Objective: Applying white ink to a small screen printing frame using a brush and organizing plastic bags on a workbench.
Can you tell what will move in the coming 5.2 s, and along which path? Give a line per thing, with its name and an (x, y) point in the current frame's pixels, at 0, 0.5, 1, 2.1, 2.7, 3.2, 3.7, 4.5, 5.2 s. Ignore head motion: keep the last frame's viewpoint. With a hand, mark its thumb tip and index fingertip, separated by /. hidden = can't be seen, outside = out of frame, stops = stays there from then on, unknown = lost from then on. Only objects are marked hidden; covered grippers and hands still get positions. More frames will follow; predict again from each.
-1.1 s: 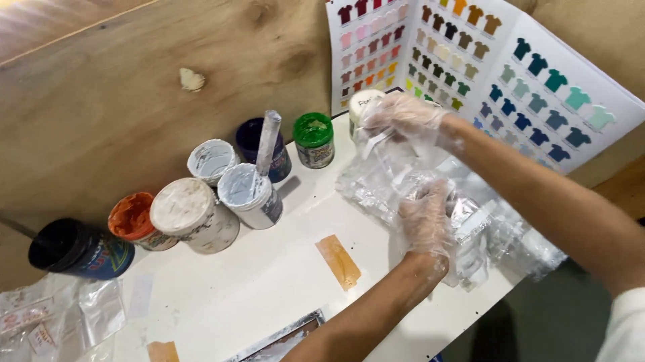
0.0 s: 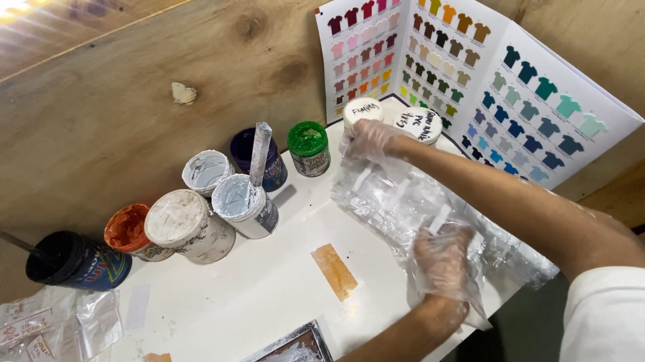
plain clear plastic bag: (98, 320) (98, 320) (98, 320) (98, 320) (98, 320) (82, 328) (99, 327) (58, 345) (76, 355)
left hand: (448, 259)/(453, 238) (498, 270)/(490, 273) (461, 294)/(465, 295) outside outside outside/(45, 353) (104, 341)/(100, 348) (57, 360)/outside outside
right hand: (345, 160)/(344, 158) (366, 136)/(359, 129) (336, 122)/(348, 139) (24, 318)/(8, 309) (110, 337)/(105, 328) (91, 319)/(96, 319) (93, 337)/(96, 341) (33, 326)/(56, 330) (75, 320)/(83, 325)

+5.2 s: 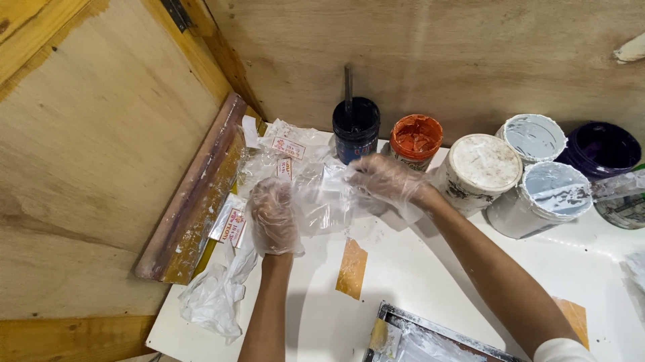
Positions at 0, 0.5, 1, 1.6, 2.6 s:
plain clear plastic bag: (326, 201) (344, 203) (343, 200) (325, 184) (506, 244)
left hand: (291, 179)/(285, 184) (336, 200)/(325, 199) (305, 206)/(301, 206) (273, 183)/(269, 184) (475, 216)/(468, 157)
right hand: (349, 180)/(350, 188) (338, 184)/(340, 180) (333, 190)/(341, 188) (351, 148)/(356, 153) (509, 198)/(507, 207)

